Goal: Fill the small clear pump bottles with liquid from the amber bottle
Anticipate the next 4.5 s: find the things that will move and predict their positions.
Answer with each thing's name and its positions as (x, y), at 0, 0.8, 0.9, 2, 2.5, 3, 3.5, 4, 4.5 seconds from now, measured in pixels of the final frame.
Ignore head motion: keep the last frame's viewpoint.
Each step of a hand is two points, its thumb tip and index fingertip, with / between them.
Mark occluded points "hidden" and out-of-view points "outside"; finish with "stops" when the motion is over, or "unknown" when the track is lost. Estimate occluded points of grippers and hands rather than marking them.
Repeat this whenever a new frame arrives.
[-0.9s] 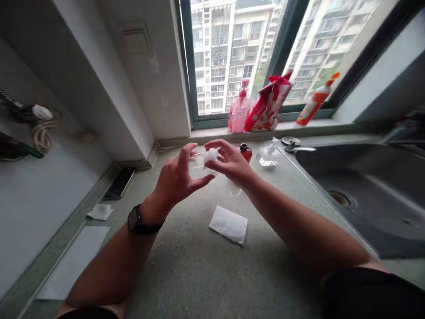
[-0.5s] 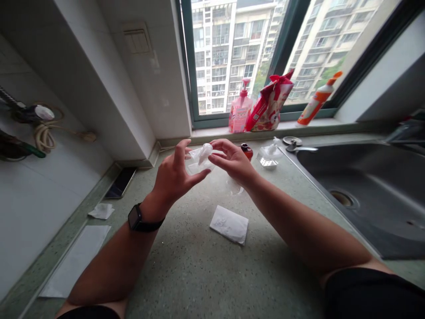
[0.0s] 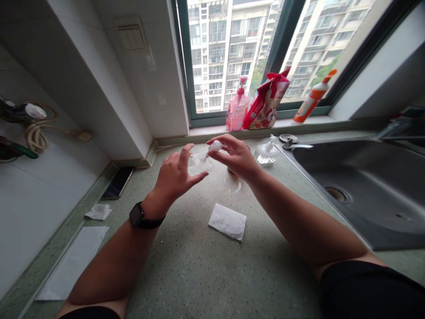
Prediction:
small clear square bottle: (200, 163) (201, 166) (201, 169) (202, 173) (204, 174) (210, 177) stops
white pump head with tube: (214, 147) (266, 160) (268, 164) (270, 173) stops
amber bottle: (234, 167) (234, 167) (234, 167) (234, 167) (230, 161) (232, 157) (236, 157) (229, 160) (230, 161)
left hand: (209, 174)/(193, 147) (206, 173)/(195, 154) (205, 174)/(195, 156) (204, 180)/(199, 165) (205, 180)/(200, 165) (212, 186)/(206, 168) stops
right hand: (206, 154)/(206, 146) (262, 162)/(262, 158) (264, 165)/(262, 162) (266, 163)/(264, 164) (228, 162)/(238, 152) (227, 168)/(238, 151) (228, 168)/(236, 152) (232, 167)/(233, 152) (237, 166)/(231, 153)

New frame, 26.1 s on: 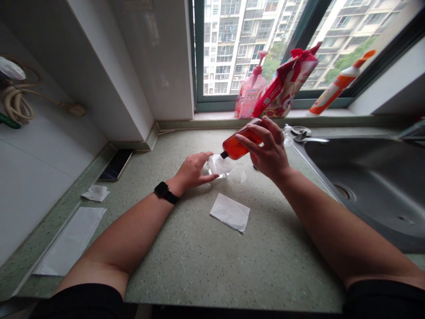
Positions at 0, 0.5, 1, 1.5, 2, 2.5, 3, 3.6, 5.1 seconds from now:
right hand: (250, 147)/(234, 138) (250, 147)/(234, 137) (250, 146)/(234, 138) (251, 146)/(234, 138) (250, 146)/(233, 137) (249, 146)/(233, 136) (249, 147)/(233, 137) (249, 146)/(232, 137) (243, 144)/(226, 140)

